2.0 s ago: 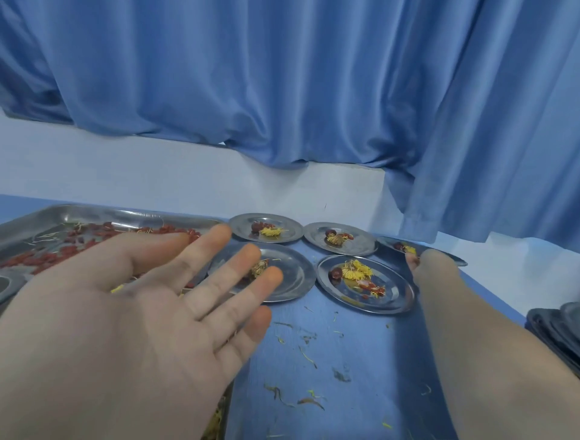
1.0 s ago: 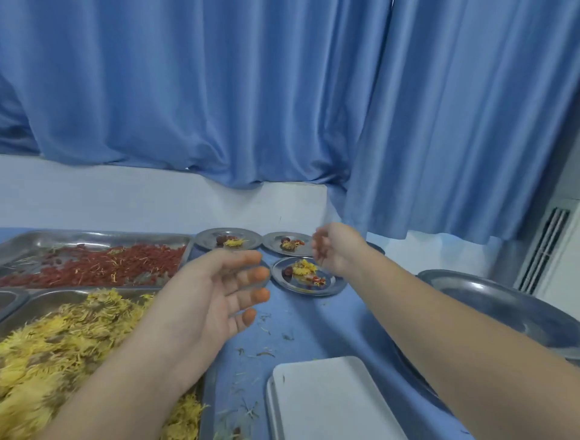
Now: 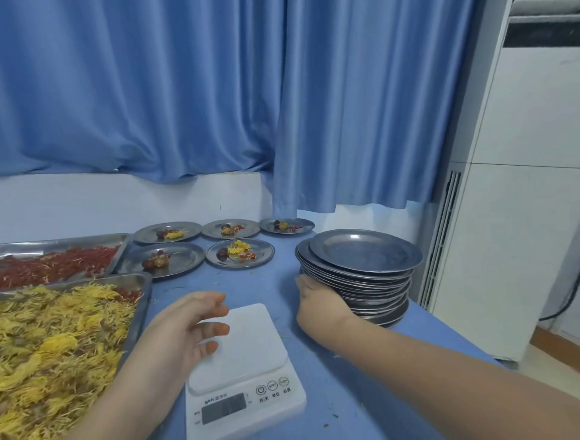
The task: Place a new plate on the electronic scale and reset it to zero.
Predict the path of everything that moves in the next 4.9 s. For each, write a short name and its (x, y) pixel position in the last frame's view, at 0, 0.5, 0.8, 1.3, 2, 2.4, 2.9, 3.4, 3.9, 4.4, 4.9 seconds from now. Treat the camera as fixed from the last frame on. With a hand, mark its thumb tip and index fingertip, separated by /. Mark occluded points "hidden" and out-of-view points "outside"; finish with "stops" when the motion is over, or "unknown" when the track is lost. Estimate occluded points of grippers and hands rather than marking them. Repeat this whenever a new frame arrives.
round steel plate: (365, 250) (365, 250) (365, 250) (375, 248) (371, 252) (368, 247) (246, 319) (239, 328) stops
left hand: (213, 299)/(228, 298) (208, 300)/(223, 299) (208, 300)/(223, 298) (204, 298)/(219, 298) (206, 299)/(220, 298) (198, 298)/(212, 294) (145, 286)/(151, 283) (157, 286)/(163, 282) (171, 291)/(181, 290) (175, 290)/(182, 289) (185, 295)/(197, 292)
right hand: (325, 327)/(321, 310) (337, 323)/(331, 313) (362, 335)/(349, 324) (363, 260)/(353, 250) (377, 273)/(362, 264) (354, 244)/(365, 252) (277, 332)/(269, 340) (282, 376)/(287, 376) (290, 406)/(286, 383) (283, 413)/(282, 403) (312, 357)/(299, 356)

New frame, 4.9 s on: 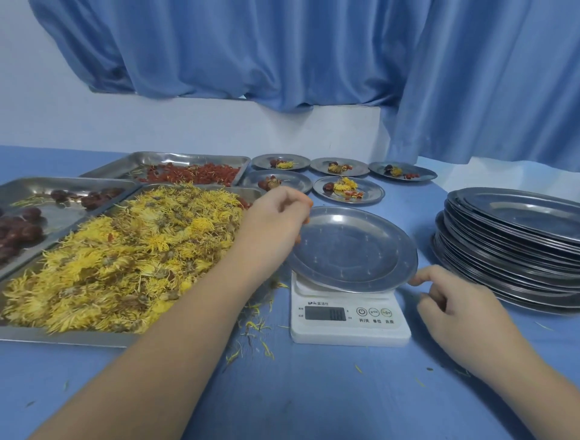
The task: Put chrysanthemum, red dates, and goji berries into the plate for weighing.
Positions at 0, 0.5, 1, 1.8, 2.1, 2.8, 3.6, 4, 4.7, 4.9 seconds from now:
dried yellow chrysanthemum: hidden hidden hidden (177, 207) (185, 201) (195, 202) (190, 189) (229, 183) (331, 255) (331, 255)
left hand: (303, 203)/(314, 203) (178, 185)/(181, 177) (174, 207)/(181, 199) (175, 214)/(181, 207) (185, 173)/(181, 181) (197, 180)/(180, 191) (186, 159)/(175, 178) (230, 153)/(221, 171) (336, 193)/(322, 211) (290, 192)/(292, 206)
right hand: (422, 301)/(408, 295) (390, 249)/(374, 245) (388, 268)/(369, 264) (382, 271)/(367, 270) (383, 271)/(368, 269) (278, 256)/(260, 254) (167, 234)/(196, 243) (277, 221)/(280, 234) (383, 229)/(382, 243) (348, 240)/(349, 259)

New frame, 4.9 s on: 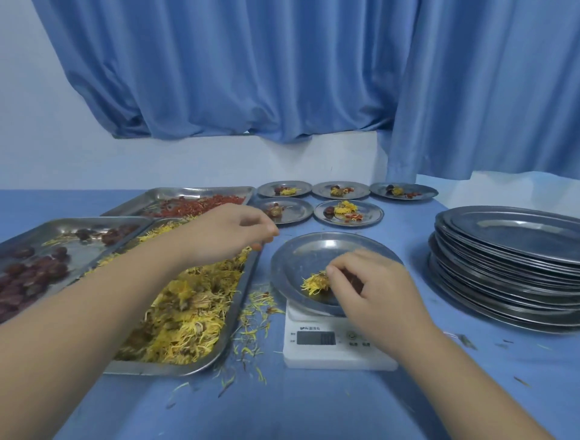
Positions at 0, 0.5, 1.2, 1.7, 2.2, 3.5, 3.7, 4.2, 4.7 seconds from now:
red date: hidden hidden (64, 269) (61, 262) (148, 205) (327, 260) stops
left hand: (277, 224)/(281, 237) (85, 225)/(91, 238) (59, 277)/(60, 269) (73, 273)/(63, 265) (160, 208)/(158, 202) (195, 190)/(197, 192) (215, 201)/(208, 206) (219, 214)/(221, 215) (226, 211)/(225, 208)
right hand: (331, 267)/(333, 285) (222, 295)/(234, 314) (229, 300)/(233, 314) (227, 298)/(234, 314) (282, 248)/(273, 262) (302, 195)/(304, 206) (304, 198)/(307, 208) (308, 194)/(312, 205) (311, 194)/(314, 206)

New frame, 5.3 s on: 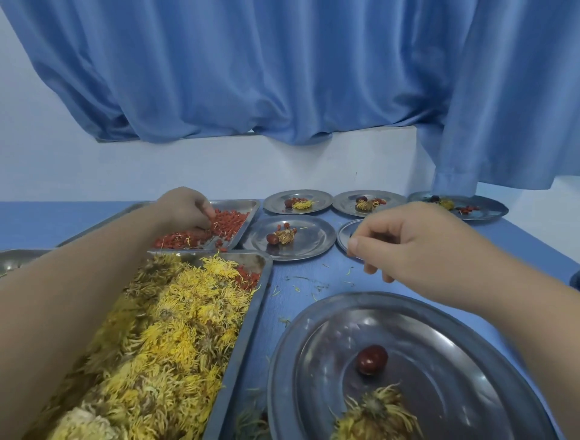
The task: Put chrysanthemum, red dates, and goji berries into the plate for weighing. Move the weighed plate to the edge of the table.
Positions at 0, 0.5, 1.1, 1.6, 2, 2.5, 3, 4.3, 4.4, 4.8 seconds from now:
round steel plate: (403, 386) (403, 386) (403, 386) (403, 386) (403, 386) (394, 388) (389, 366) (487, 244) (489, 248) (493, 250)
dried yellow chrysanthemum: (376, 418) (376, 418) (376, 418) (376, 418) (376, 418) (376, 418) (366, 384) (459, 242) (459, 246) (464, 247)
red date: (372, 360) (372, 360) (372, 360) (372, 360) (372, 360) (372, 360) (366, 337) (483, 238) (483, 242) (491, 244)
pinch of goji berries: (204, 230) (313, 260) (341, 346) (341, 346) (341, 346) (341, 346) (335, 321) (490, 244) (491, 248) (496, 249)
left hand: (206, 225)/(209, 221) (311, 265)/(318, 254) (341, 330)/(352, 319) (350, 316)/(359, 311) (280, 300)/(305, 310) (265, 315)/(274, 313) (246, 302)/(263, 296) (202, 282)/(256, 274) (201, 281)/(253, 277) (195, 288)/(248, 278)
right hand: (349, 237)/(358, 258) (399, 228)/(401, 258) (519, 433)/outside (543, 431)/outside (539, 432)/outside (520, 422)/outside (507, 422)/outside (461, 254)/(495, 280) (459, 254)/(494, 280) (478, 249)/(484, 238)

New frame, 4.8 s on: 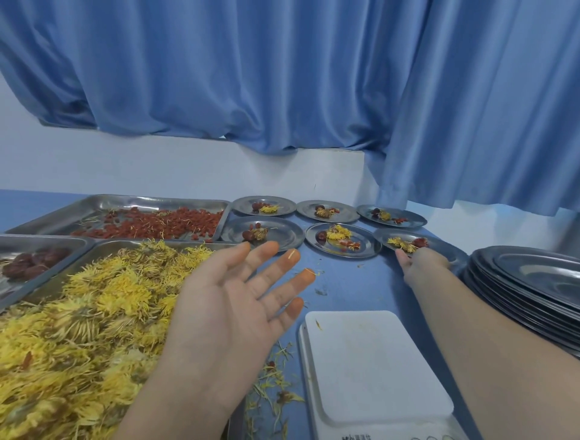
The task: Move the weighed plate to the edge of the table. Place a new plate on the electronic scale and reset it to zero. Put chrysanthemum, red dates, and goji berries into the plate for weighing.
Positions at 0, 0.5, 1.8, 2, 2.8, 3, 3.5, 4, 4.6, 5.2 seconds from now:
small round steel plate: (541, 271) (541, 271) (545, 263) (545, 256) (376, 331) (366, 335) (371, 340) stops
left hand: (250, 245)/(281, 244) (261, 248)/(287, 247) (313, 282)/(323, 277) (311, 281)/(322, 278) (270, 265)/(280, 261) (273, 267)/(282, 264) (276, 270)/(285, 265) (280, 275)/(291, 273) (291, 276)/(295, 277) (253, 304)/(269, 299)
right hand: (412, 245)/(415, 238) (407, 251)/(405, 251) (576, 277)/(550, 279) outside/(578, 264) (436, 378)/(453, 406) (433, 397)/(417, 399) outside outside outside/(455, 430) (425, 390)/(504, 437)

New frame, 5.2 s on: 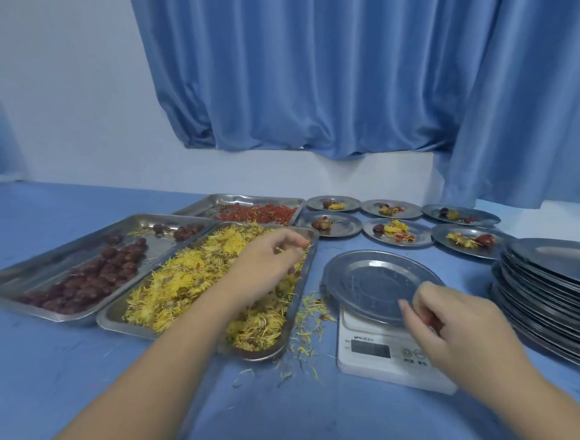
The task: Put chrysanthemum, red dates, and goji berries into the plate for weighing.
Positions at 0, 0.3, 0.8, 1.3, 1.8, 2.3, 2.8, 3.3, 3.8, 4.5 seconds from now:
dried yellow chrysanthemum: hidden hidden (239, 239) (231, 235) (265, 227) (378, 280) (370, 285) stops
red date: hidden hidden hidden hidden hidden hidden hidden hidden (135, 272) (264, 239)
left hand: (303, 247)/(312, 245) (245, 230)/(254, 223) (243, 244)/(246, 242) (242, 221)/(239, 228) (270, 216)/(273, 221) (390, 269)/(388, 271) (322, 239)/(328, 244) (151, 229)/(152, 235) (123, 272)/(140, 271) (260, 238)/(270, 231)
right hand: (402, 305)/(437, 323) (402, 308)/(423, 317) (398, 303)/(429, 317) (397, 306)/(427, 320) (404, 301)/(435, 315) (421, 286)/(452, 304) (374, 305)/(403, 317) (282, 302)/(296, 311) (286, 299)/(298, 310) (372, 245)/(374, 264)

